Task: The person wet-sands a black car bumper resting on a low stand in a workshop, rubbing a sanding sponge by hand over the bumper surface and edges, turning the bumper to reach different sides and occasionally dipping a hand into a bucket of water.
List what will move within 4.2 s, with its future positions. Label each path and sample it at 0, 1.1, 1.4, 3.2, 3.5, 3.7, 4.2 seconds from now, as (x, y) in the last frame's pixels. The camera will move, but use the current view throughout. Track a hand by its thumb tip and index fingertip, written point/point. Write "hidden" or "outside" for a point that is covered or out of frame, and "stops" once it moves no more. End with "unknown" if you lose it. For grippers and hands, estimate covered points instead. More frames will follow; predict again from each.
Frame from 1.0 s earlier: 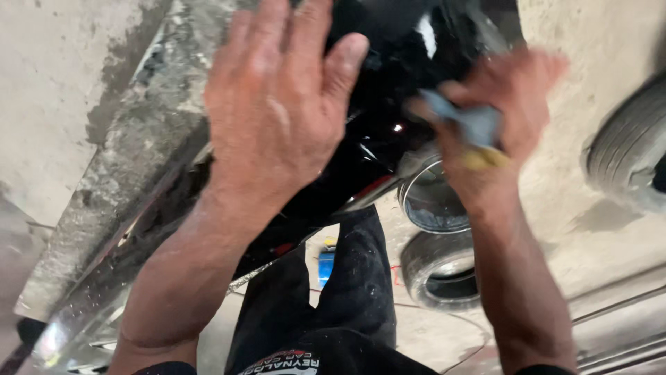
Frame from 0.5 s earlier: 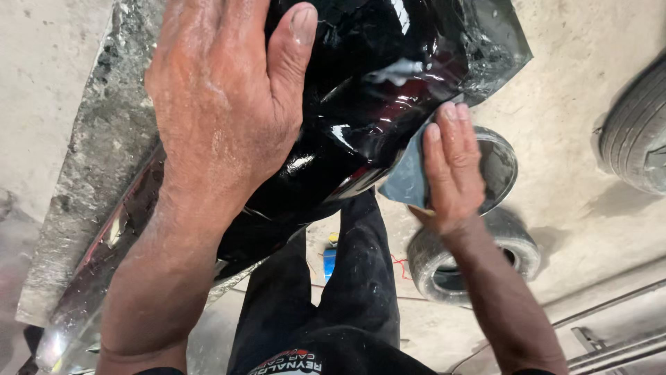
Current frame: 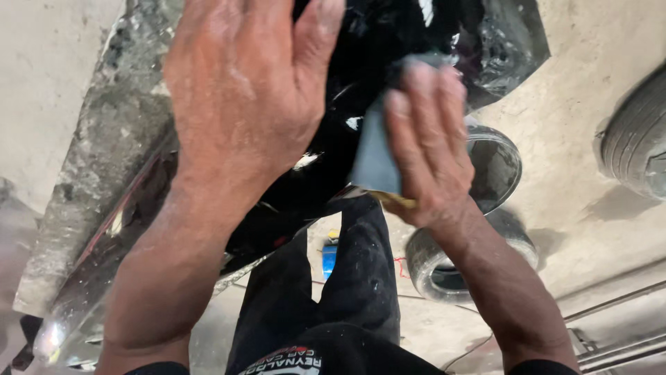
yellow sanding sponge wrapped in grey sandpaper: (393, 141) (367, 184) (390, 197) (282, 217) (289, 214) (359, 156) (426, 200)
left hand: (312, 21)/(290, 13) (325, 26)/(293, 27) (307, 33)/(286, 31) (307, 48)/(303, 59) (314, 43)/(307, 54) (313, 49)/(308, 47) (328, 156)/(280, 85)
right hand: (369, 169)/(411, 104) (364, 197)/(383, 144) (366, 203)/(388, 144) (318, 194)/(309, 164) (292, 208)/(308, 156) (334, 168)/(353, 120) (420, 183)/(434, 152)

